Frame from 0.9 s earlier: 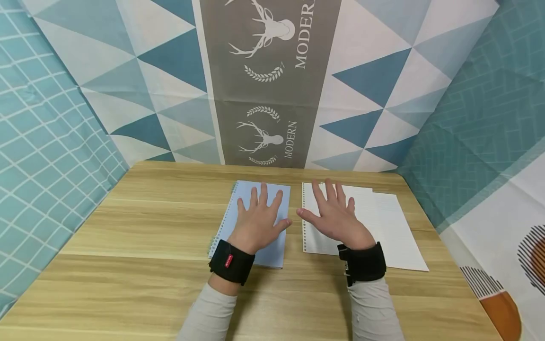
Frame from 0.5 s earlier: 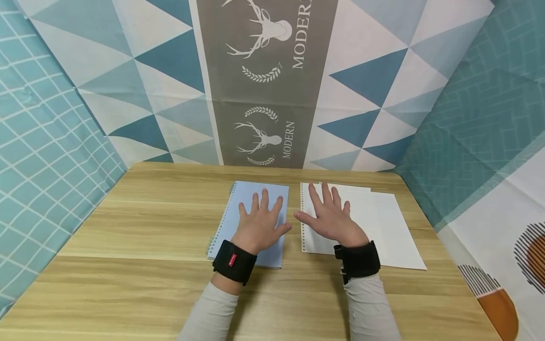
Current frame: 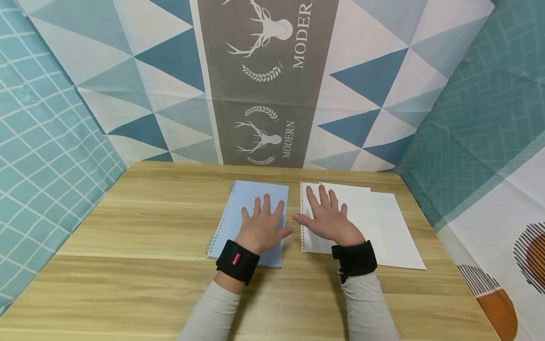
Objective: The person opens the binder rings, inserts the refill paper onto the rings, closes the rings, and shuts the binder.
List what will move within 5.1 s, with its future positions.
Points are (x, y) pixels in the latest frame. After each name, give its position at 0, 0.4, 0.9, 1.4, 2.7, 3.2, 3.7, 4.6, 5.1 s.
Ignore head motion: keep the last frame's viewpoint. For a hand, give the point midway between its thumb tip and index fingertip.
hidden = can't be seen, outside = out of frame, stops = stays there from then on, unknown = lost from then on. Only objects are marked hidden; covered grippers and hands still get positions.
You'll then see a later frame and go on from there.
left hand: (283, 216) (283, 222) (284, 226) (284, 229) (281, 228) (286, 226) (286, 221) (289, 224) (284, 222)

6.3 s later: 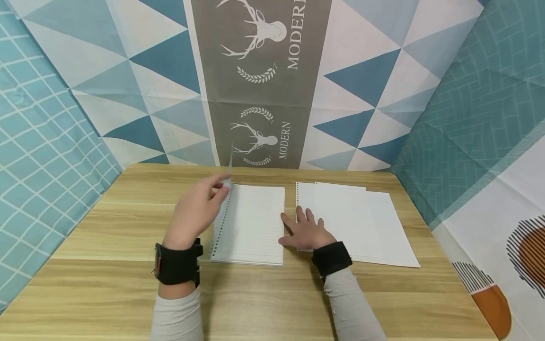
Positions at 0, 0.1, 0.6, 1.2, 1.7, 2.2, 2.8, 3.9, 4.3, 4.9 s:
light blue ring binder: (245, 222) (244, 221) (242, 220) (252, 223) (252, 223) (247, 223) (226, 219) (224, 222) stops
left hand: (223, 181) (213, 180) (190, 181) (296, 238) (279, 222) (216, 194) (163, 196) (171, 229) unknown

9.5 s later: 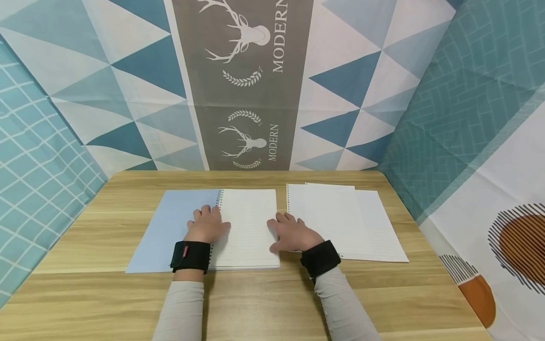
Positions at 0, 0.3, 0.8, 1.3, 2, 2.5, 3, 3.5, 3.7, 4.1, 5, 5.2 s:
left hand: (216, 218) (219, 212) (222, 215) (213, 229) (218, 231) (216, 241) (213, 248) stops
right hand: (265, 239) (262, 231) (258, 232) (250, 241) (258, 242) (260, 241) (236, 240) (213, 259) (214, 263) (216, 268) (217, 274) (217, 274)

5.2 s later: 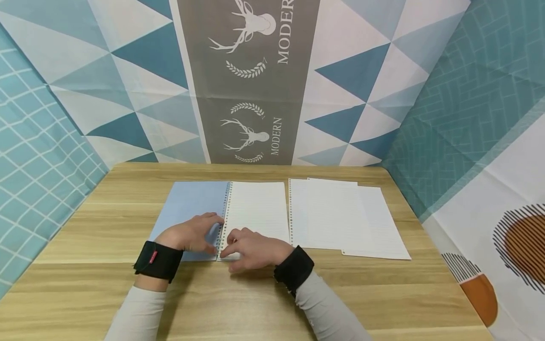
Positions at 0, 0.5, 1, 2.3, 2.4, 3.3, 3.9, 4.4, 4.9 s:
right hand: (219, 268) (219, 267) (218, 255) (218, 254) (217, 254) (216, 258) (218, 268) stops

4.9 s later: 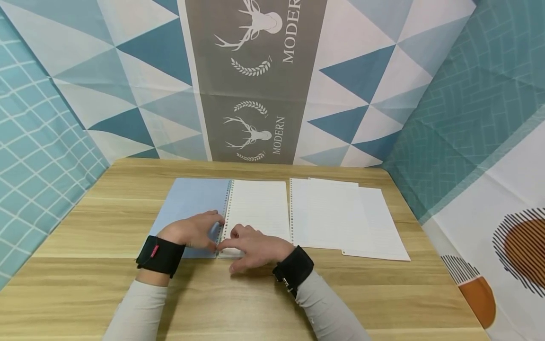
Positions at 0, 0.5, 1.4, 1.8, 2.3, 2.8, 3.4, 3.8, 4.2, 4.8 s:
left hand: (217, 242) (217, 239) (215, 234) (215, 233) (214, 235) (217, 227) (222, 194) stops
right hand: (216, 264) (217, 263) (218, 256) (218, 256) (218, 256) (219, 233) (228, 199) stops

